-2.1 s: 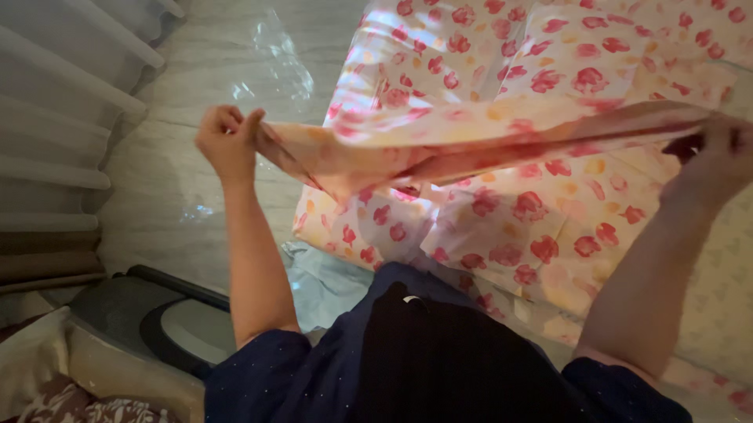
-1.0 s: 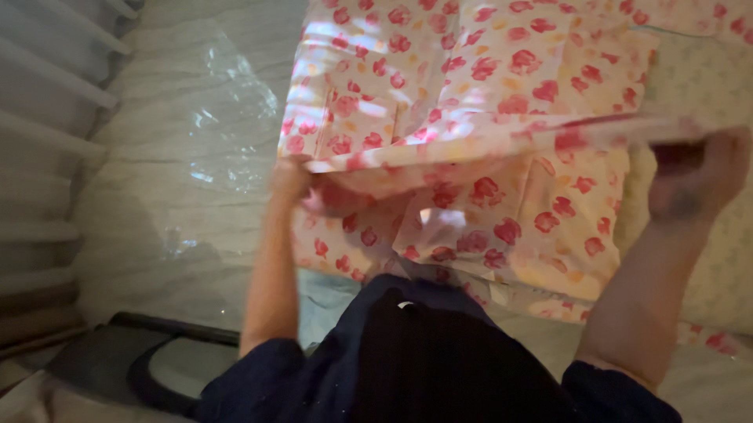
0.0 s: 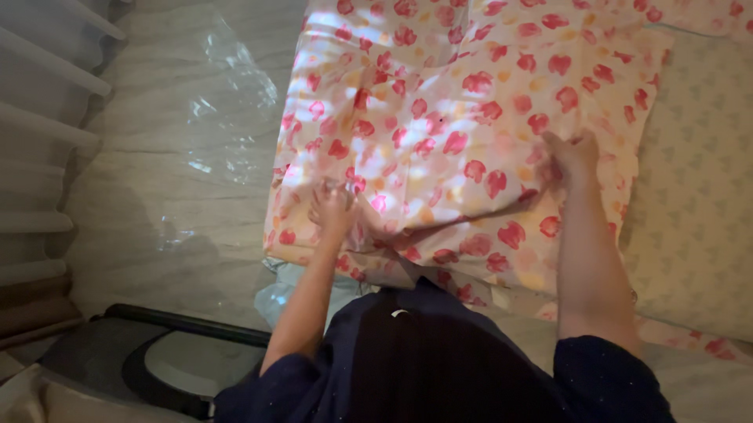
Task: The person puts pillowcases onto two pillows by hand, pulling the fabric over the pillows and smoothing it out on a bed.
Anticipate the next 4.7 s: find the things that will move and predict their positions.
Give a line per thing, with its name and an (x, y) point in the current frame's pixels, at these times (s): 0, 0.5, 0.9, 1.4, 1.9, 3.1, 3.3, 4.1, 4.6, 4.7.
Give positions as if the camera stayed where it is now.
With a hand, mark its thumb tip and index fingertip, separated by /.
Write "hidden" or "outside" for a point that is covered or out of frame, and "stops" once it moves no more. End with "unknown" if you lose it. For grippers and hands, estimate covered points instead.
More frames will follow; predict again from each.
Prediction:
pink floral pillowcase: (453, 159) (472, 192) (472, 178) (352, 140) (327, 127) stops
pink floral pillowcase: (565, 76) (565, 76) (565, 76) (538, 137) (557, 138) outside outside outside (724, 182) (724, 182)
plain cream pillow: hidden hidden hidden hidden hidden (469, 115) (469, 115) (474, 132) (466, 137) (467, 138)
left hand: (358, 201)/(338, 180) (422, 199)/(396, 144) (399, 151)/(392, 142) (383, 170)/(372, 151) (375, 204)/(364, 208) (540, 170)/(534, 187) (503, 232)/(491, 245) (387, 177)/(370, 164) (358, 174)/(351, 172) (360, 191)/(352, 196)
right hand: (546, 132)/(564, 127) (567, 179)/(556, 177) (633, 199)/(628, 182) (567, 257)/(574, 251) (621, 243)/(609, 239) outside outside (689, 232)/(731, 221) (495, 181)/(522, 159) (484, 183)/(519, 159)

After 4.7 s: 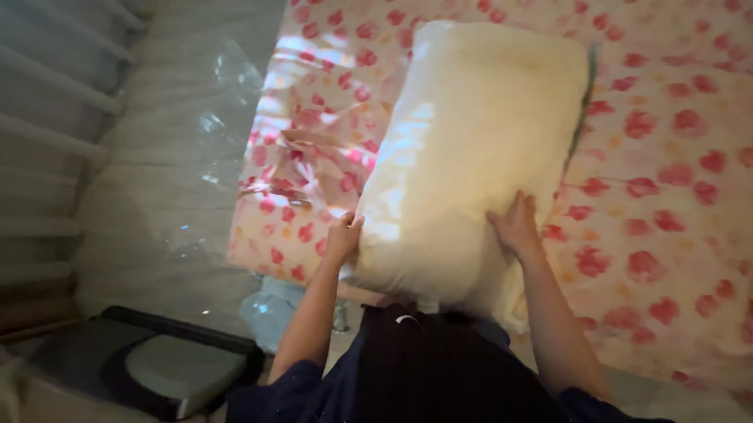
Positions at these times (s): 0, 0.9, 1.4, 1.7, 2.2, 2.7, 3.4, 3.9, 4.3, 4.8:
pink floral pillowcase: (324, 159) (385, 169) (471, 166) (501, 174) (487, 135) (561, 43) (491, 159) (522, 80) (574, 17) (508, 182)
plain cream pillow: (471, 170) (489, 202) stops
left hand: (364, 216)/(356, 220) (353, 168)/(343, 131) (311, 141)/(317, 134) (448, 176)/(443, 139) (348, 72)/(338, 62) (325, 35)/(323, 9) (353, 222)/(362, 206) (401, 42)/(403, 34) (378, 38)/(367, 15) (341, 247)/(360, 228)
right hand: (486, 214)/(521, 192) (418, 178)/(417, 181) (645, 174)/(646, 166) (587, 188)/(584, 179) (667, 100)/(667, 104) outside (597, 289)/(593, 286) (679, 64)/(663, 73) outside (595, 327)/(595, 325)

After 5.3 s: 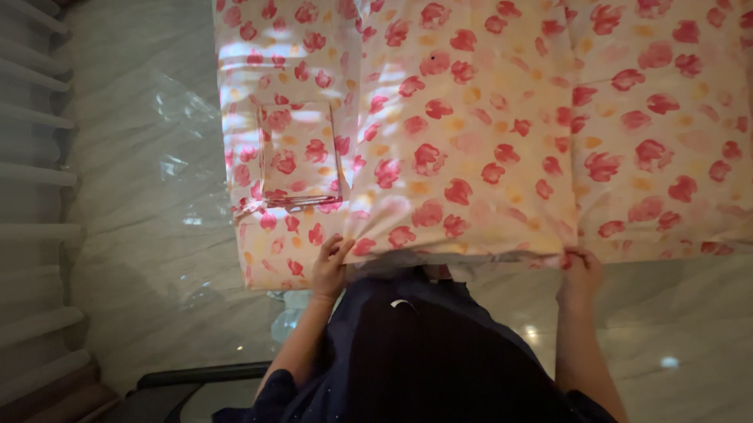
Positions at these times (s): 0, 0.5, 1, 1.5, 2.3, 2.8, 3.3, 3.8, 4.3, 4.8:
pink floral pillowcase: (465, 135) (454, 113) (306, 115) (282, 151) (259, 116) (220, 164) (307, 98) (384, 98) (388, 115) (408, 124)
left hand: (340, 258)/(352, 241) (309, 160)/(317, 162) (139, 188)/(153, 167) (236, 185)/(217, 186) (302, 169)/(304, 174) (51, 215)/(49, 216) outside (376, 151)/(358, 129) (327, 192)/(332, 196) (324, 214)/(326, 214)
right hand: (570, 252)/(569, 246) (615, 148)/(619, 147) (390, 220)/(382, 216) (393, 205)/(391, 183) (319, 119)/(307, 92) (327, 86)/(328, 95) (437, 101)/(425, 111) (466, 146)/(461, 144) (503, 130)/(502, 131) (524, 129)/(523, 125)

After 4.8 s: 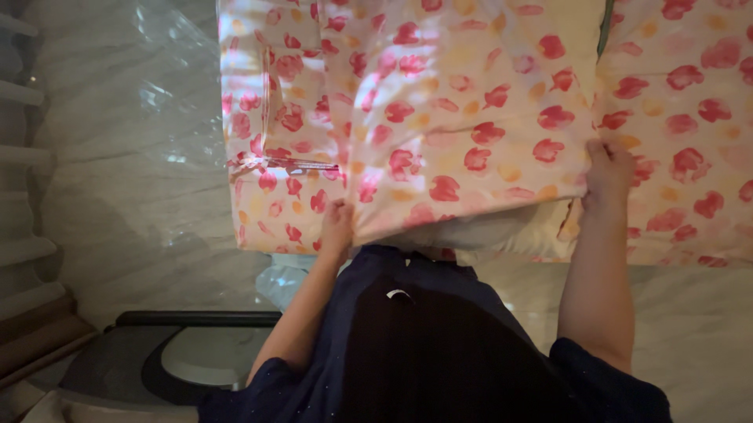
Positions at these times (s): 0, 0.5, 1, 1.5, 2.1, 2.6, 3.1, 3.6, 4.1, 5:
pink floral pillowcase: (459, 118) (488, 113) (471, 94) (498, 92) (507, 95) (434, 50) (433, 56) (432, 44) (456, 63) (334, 19)
left hand: (349, 205)/(351, 204) (406, 218)/(394, 226) (389, 121)/(387, 134) (475, 196)/(479, 195) (364, 83)/(359, 83) (261, 9)/outside (390, 161)/(395, 160) (345, 110)/(365, 106) (260, 111)/(262, 85) (225, 142)/(226, 128)
right hand: (591, 143)/(590, 138) (611, 143)/(609, 155) (545, 167)/(536, 177) (648, 71)/(645, 64) (568, 185)/(559, 185) (636, 28)/(630, 31) outside (457, 80)/(450, 67) (581, 95)/(582, 65) outside

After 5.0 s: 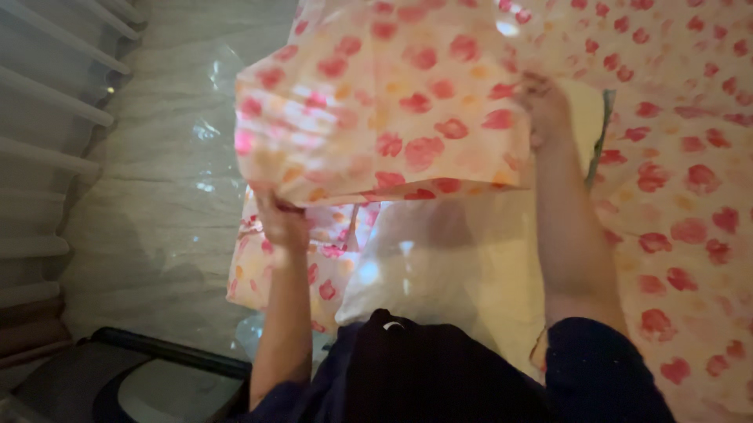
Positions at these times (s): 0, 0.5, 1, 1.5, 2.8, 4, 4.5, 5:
pink floral pillowcase: (388, 106) (367, 138) (395, 158) (394, 177) (372, 178) (382, 198) (373, 178) (373, 178)
plain cream pillow: (465, 235) (465, 235) (508, 242) (521, 236) (635, 291) (626, 281) (604, 266) (608, 261)
left hand: (267, 188)/(271, 175) (302, 233)/(279, 241) (333, 269)/(326, 258) (402, 299)/(395, 279) (303, 262)/(307, 268) (324, 326)/(306, 314) (469, 310)/(461, 289) (516, 351)/(517, 327)
right hand: (515, 97)/(524, 75) (484, 156)/(494, 132) (554, 208)/(569, 199) (594, 212)/(609, 202) (467, 230)/(471, 232) (689, 234)/(740, 238) (689, 254)/(718, 235) (707, 257)/(745, 235)

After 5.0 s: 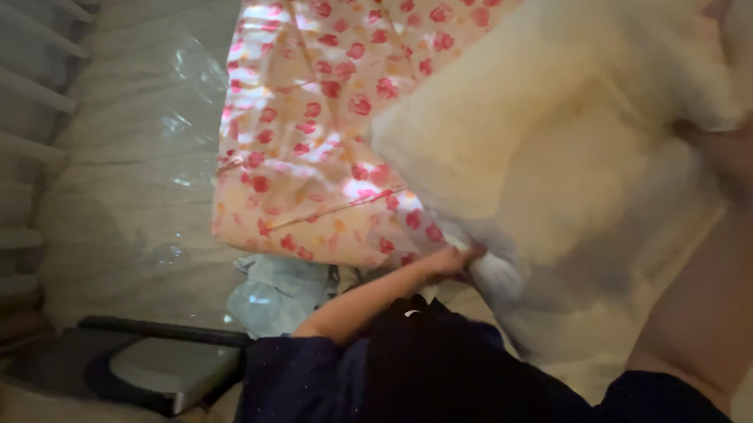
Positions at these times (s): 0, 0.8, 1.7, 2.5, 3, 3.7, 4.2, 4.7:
pink floral pillowcase: (329, 112) (370, 121) (373, 91) (360, 111) (356, 120) (334, 125) (341, 96) (355, 105)
plain cream pillow: (565, 165) (549, 223) (541, 258) (529, 250) (535, 245) (520, 231) (516, 230) (538, 250)
left hand: (483, 262)/(484, 243) (366, 221)/(362, 216) (379, 144)/(378, 139) (324, 203)/(322, 201) (340, 222)/(339, 219) (343, 248)/(338, 246) (389, 163)/(380, 136) (443, 136)/(440, 134)
right hand: (651, 136)/(686, 110) (575, 148)/(584, 139) (416, 189)/(415, 182) (393, 226)/(389, 202) (391, 208)/(389, 199) (368, 212)/(381, 209) (450, 171)/(472, 132) (476, 175)/(486, 169)

